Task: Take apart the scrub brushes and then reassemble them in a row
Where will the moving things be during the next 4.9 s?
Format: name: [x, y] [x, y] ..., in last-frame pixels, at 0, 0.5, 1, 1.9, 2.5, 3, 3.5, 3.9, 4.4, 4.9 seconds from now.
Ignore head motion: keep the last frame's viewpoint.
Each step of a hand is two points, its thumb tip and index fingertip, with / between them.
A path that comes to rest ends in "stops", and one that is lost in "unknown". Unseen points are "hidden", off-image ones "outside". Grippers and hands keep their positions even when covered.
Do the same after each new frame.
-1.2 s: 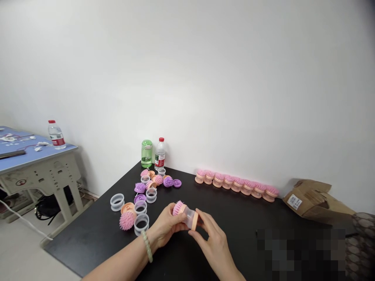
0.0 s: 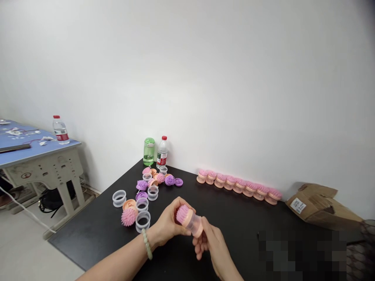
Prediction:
pink scrub brush: [190, 221] [186, 213] [183, 210] [187, 218] [185, 218] [194, 202] [195, 175] stops
clear plastic brush body: [153, 193] [153, 193] [153, 193] [153, 193] [153, 193] [153, 193] [153, 193] [153, 193] [152, 194] [188, 214]
left hand: [197, 238]/[191, 211] [194, 225]/[184, 207] [192, 221]/[182, 206] [195, 231]/[186, 209] [185, 225]/[186, 204] [179, 223]/[183, 197] [188, 228]/[187, 200] [194, 233]/[191, 208] [199, 247]/[192, 249] [194, 233]/[186, 211]
right hand: [200, 215]/[194, 237] [198, 219]/[196, 207] [193, 225]/[198, 204] [193, 221]/[188, 219] [191, 236]/[187, 216] [193, 205]/[193, 199] [193, 176]/[195, 175] [190, 183]/[190, 180] [156, 197]/[148, 194] [189, 214]/[192, 222]

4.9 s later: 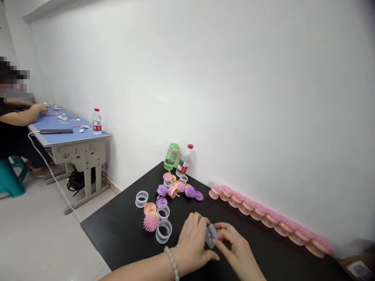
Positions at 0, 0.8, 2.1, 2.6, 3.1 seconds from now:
clear plastic brush body: [212, 236] hidden [213, 247] [212, 255] [221, 245]
pink bristle brush head: [172, 191] [172, 192] [229, 253] [226, 261] [235, 258]
left hand: [220, 262]/[211, 233] [222, 265]/[221, 244] [225, 271]/[221, 244] [225, 242]/[217, 247] [231, 267]/[223, 231]
right hand: [214, 236]/[218, 247] [174, 195]/[170, 191] [228, 258]/[229, 237] [224, 267]/[222, 247] [233, 254]/[226, 246]

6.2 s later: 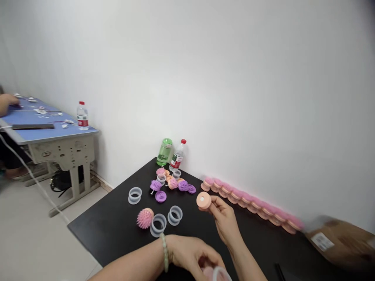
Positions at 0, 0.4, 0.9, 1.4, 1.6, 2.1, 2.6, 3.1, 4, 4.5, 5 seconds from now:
clear plastic brush body: [220, 275] [225, 242] [230, 239] [227, 236] [228, 234] [229, 235] [228, 237] [228, 238] [230, 242] stops
pink bristle brush head: [209, 273] [223, 257] [227, 250] [217, 233] [218, 231] [221, 228] [218, 229] [217, 229] [222, 230] [223, 233] [226, 236]
peach brush cap: [204, 201] [229, 241] [233, 246] [239, 233] [233, 236] [234, 239] [235, 241] [233, 244] stops
left hand: outside [223, 262]/[217, 240] [223, 251]/[217, 239] [223, 250]/[213, 227] [223, 246]/[213, 227] [225, 252]/[212, 219] [224, 255]/[210, 225] [223, 251]/[209, 227] [224, 246]/[212, 230] [224, 259]/[217, 228] [226, 258]/[220, 234]
right hand: [205, 201]/[201, 203] [225, 239]/[224, 240] [225, 243]/[218, 238] [236, 235]/[234, 234] [227, 241]/[226, 241] [226, 248]/[227, 232] [224, 249]/[226, 229] [222, 252]/[226, 229] [223, 258]/[229, 239] [222, 247]/[224, 242] [226, 245]/[219, 241]

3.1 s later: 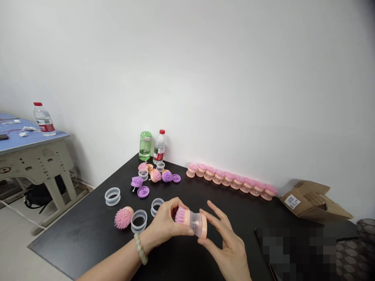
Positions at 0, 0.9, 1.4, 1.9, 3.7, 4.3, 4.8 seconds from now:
clear plastic brush body: [196, 223] [196, 227] [197, 226] [198, 226] [267, 197] [267, 200] [267, 200]
pink bristle brush head: [183, 217] [184, 218] [185, 220] [187, 224] [270, 193] stops
peach brush cap: [204, 227] [202, 232] [204, 229] [205, 228] [264, 201] stops
left hand: [197, 235]/[186, 214] [196, 231]/[188, 216] [198, 243]/[193, 214] [199, 241]/[196, 219] [178, 234]/[196, 215] [195, 239]/[197, 217] unknown
right hand: [199, 235]/[202, 212] [197, 242]/[204, 222] [198, 231]/[201, 225] [201, 228]/[198, 225] [269, 197]/[277, 197] [183, 177]/[184, 172] [168, 181]/[165, 172]

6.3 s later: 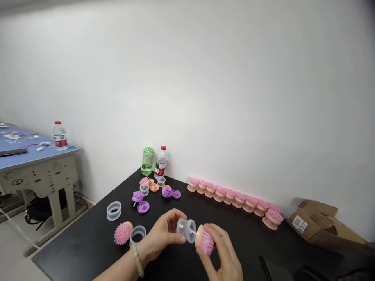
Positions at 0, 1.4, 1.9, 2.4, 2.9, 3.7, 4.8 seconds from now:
clear plastic brush body: [186, 229] [192, 236] [191, 239] [192, 239] [186, 245] [182, 248] [182, 226]
pink bristle brush head: [204, 240] [206, 241] [205, 241] [204, 239] [198, 245] [192, 243] [172, 217]
left hand: [190, 244]/[186, 220] [194, 250]/[190, 218] [199, 265]/[194, 230] [197, 257]/[190, 232] [189, 251]/[195, 236] [199, 277]/[192, 238] [184, 234]/[176, 212]
right hand: [201, 245]/[202, 228] [201, 241]/[200, 230] [201, 238]/[201, 230] [200, 239]/[204, 226] [193, 249]/[198, 227] unknown

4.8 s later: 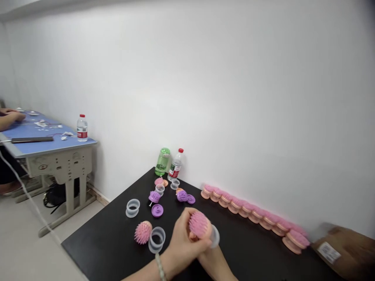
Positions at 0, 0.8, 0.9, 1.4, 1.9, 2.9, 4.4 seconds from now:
clear plastic brush body: [212, 236] [216, 242] [216, 243] [214, 244] [217, 245] [210, 242] [252, 242]
pink bristle brush head: [200, 225] [205, 232] [205, 232] [203, 236] [207, 237] [205, 227] [253, 234]
peach brush cap: hidden [223, 249] [224, 249] [224, 252] [224, 251] [213, 253] [251, 249]
left hand: [215, 245]/[203, 220] [219, 248]/[206, 231] [220, 248]/[206, 232] [221, 249]/[206, 237] [225, 264]/[207, 233] [214, 233]/[203, 221] [201, 250]/[209, 232]
right hand: [207, 221]/[204, 229] [220, 254]/[220, 237] [220, 255]/[221, 237] [227, 258]/[218, 239] [221, 252]/[215, 237] [211, 262]/[209, 236] [256, 240]/[255, 229]

